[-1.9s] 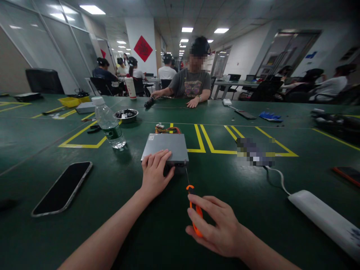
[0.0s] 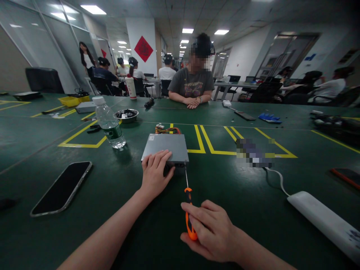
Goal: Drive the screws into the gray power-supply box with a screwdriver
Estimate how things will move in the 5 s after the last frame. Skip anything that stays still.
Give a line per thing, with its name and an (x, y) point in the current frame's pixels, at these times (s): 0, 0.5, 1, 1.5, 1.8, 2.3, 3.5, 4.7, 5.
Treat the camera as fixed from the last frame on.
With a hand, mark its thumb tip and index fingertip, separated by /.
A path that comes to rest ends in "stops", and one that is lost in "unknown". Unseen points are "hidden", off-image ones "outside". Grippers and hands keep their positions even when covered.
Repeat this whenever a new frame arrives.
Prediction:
orange and black screwdriver: (190, 204) (189, 204) (189, 204) (189, 204) (191, 203) (193, 204) (182, 204) (174, 205) (174, 204)
right hand: (186, 236)/(187, 226) (186, 236)/(186, 226) (186, 236)/(188, 226) (187, 240)/(187, 224) (188, 235)/(184, 218) (189, 232)/(192, 217) (180, 235)/(181, 217) (173, 244)/(168, 222) (175, 245)/(168, 221)

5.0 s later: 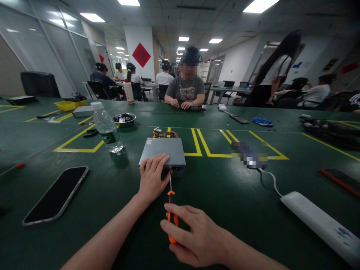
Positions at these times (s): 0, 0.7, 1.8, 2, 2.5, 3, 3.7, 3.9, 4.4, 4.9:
orange and black screwdriver: (172, 207) (174, 207) (172, 208) (173, 208) (174, 208) (174, 207) (194, 206) (193, 205) (187, 206) (186, 206)
right hand: (173, 248)/(165, 224) (171, 244)/(171, 227) (169, 247)/(167, 225) (172, 245)/(168, 224) (171, 247)/(168, 221) (172, 249)/(170, 218) (198, 240)/(194, 216) (196, 237)/(191, 214) (182, 250)/(182, 221) (181, 243)/(181, 221)

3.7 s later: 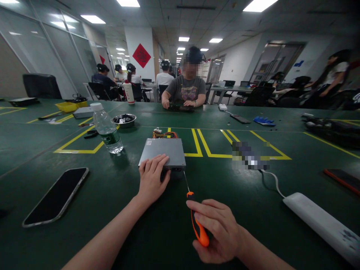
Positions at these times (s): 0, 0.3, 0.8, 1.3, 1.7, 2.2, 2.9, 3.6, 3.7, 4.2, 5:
orange and black screwdriver: (193, 208) (192, 207) (187, 208) (186, 208) stops
right hand: (198, 244)/(194, 219) (196, 240)/(191, 216) (182, 253)/(182, 223) (180, 247)/(180, 223) (185, 245)/(176, 223) (183, 247)/(175, 224) (181, 248)/(183, 228) (183, 246)/(175, 223) (182, 244)/(178, 224) (181, 246)/(178, 223) (183, 245)/(174, 219)

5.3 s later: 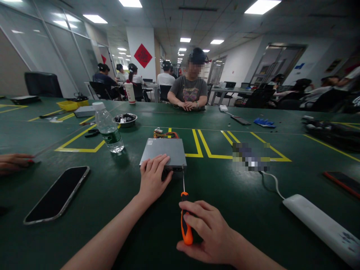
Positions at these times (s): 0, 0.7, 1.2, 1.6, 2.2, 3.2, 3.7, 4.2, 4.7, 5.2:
orange and black screwdriver: (186, 208) (185, 208) (186, 209) (184, 208) (181, 213) (175, 209) stops
right hand: (183, 246)/(183, 221) (179, 243)/(175, 224) (183, 244)/(183, 226) (181, 245)/(181, 225) (183, 250)/(178, 229) (174, 244)/(169, 225) (168, 252)/(169, 223) (170, 251)/(174, 225) (172, 246)/(172, 226) (171, 246)/(175, 225)

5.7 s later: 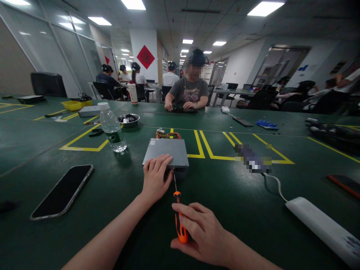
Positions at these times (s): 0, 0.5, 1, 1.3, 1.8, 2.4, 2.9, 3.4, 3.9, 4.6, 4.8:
orange and black screwdriver: (179, 208) (179, 207) (178, 209) (177, 208) (178, 209) (198, 211) (201, 204) (193, 204) (187, 207) (193, 207) (191, 206)
right hand: (175, 247)/(178, 224) (175, 249)/(176, 223) (175, 247)/(178, 223) (174, 244)/(172, 224) (173, 249)/(171, 219) (206, 232)/(194, 226) (205, 231)/(195, 214) (196, 242)/(186, 217) (183, 246)/(177, 220) (190, 240)/(190, 225) (192, 243)/(185, 221)

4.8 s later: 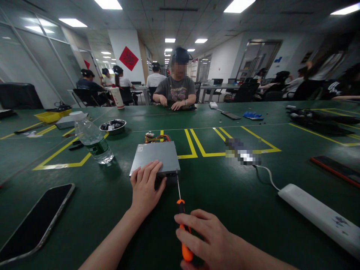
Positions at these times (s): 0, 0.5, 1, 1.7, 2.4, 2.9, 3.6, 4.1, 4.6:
orange and black screwdriver: (183, 218) (180, 219) (181, 218) (182, 221) (176, 221) (177, 221) (178, 219) (178, 219) (175, 222)
right hand: (186, 266)/(177, 237) (181, 267)/(172, 239) (183, 265)/(175, 243) (183, 257)/(180, 242) (177, 262)/(169, 239) (175, 263)/(173, 243) (180, 259)/(173, 238) (177, 255)/(170, 238) (174, 261)/(167, 241)

